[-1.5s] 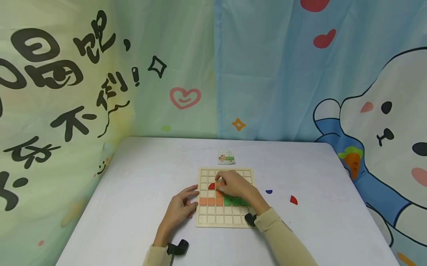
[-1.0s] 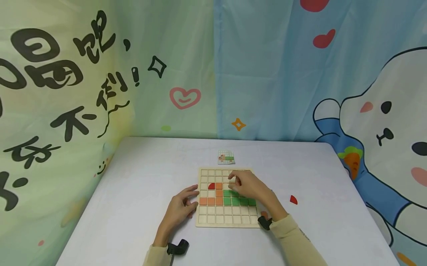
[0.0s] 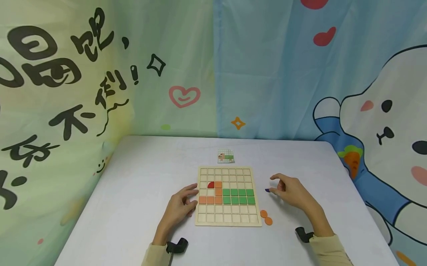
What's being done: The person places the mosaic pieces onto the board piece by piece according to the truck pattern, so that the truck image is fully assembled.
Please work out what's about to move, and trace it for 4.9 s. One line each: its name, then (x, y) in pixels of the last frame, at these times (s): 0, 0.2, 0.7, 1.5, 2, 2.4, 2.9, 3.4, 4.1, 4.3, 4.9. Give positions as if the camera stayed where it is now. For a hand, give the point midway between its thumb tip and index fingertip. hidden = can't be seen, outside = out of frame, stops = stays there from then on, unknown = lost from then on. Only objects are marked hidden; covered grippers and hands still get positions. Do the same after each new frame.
red quarter-circle piece: (293, 199) (293, 199) (293, 199) (292, 197) (291, 197) (291, 197) (291, 197) (280, 192) (257, 190) (248, 190) (223, 191)
right hand: (274, 184) (281, 186) (297, 196) (293, 197) (297, 197) (297, 199) (296, 197) (286, 192) (262, 190) (254, 190) (229, 190)

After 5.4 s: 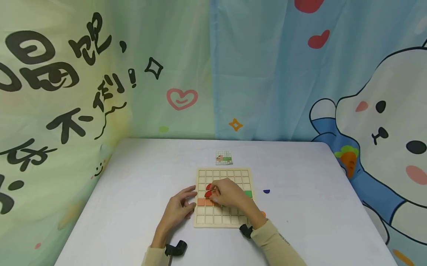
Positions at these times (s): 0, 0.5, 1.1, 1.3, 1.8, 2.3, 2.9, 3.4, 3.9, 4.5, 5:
right hand: (216, 192) (210, 192) (209, 192) (209, 193) (213, 190) (229, 185) (256, 186) (266, 191) (268, 194) (274, 194) (274, 193)

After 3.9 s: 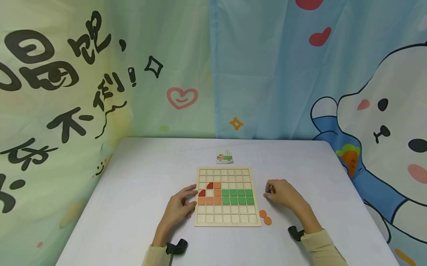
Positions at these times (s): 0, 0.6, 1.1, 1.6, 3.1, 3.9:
blue semicircle piece: (270, 191) (271, 191) (270, 191) (270, 191) (243, 188) (220, 191)
right hand: (269, 193) (275, 193) (275, 191) (275, 191) (248, 188) (225, 191)

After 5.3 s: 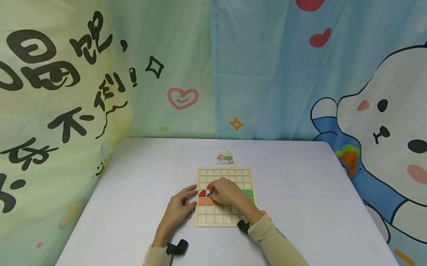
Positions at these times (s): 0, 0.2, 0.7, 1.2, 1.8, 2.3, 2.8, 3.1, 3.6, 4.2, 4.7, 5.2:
orange round piece: (264, 213) (264, 213) (264, 213) (264, 213) (264, 213) (264, 213) (263, 214) (263, 214) (263, 214) (260, 210) (250, 209) (244, 210)
right hand: (216, 193) (215, 193) (223, 191) (235, 188) (259, 194) (264, 206) (265, 213) (267, 214) (266, 212) (263, 208) (253, 207) (247, 207)

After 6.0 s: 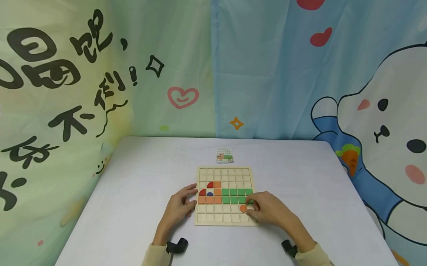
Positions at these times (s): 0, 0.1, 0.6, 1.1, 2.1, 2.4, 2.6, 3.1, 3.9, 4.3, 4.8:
orange round piece: (268, 221) (268, 221) (268, 221) (268, 221) (269, 219) (268, 217) (264, 215) (248, 212) (219, 209) (213, 208) (211, 209)
right hand: (250, 206) (253, 206) (267, 213) (272, 219) (271, 219) (271, 217) (267, 214) (252, 211) (224, 207) (217, 206) (215, 206)

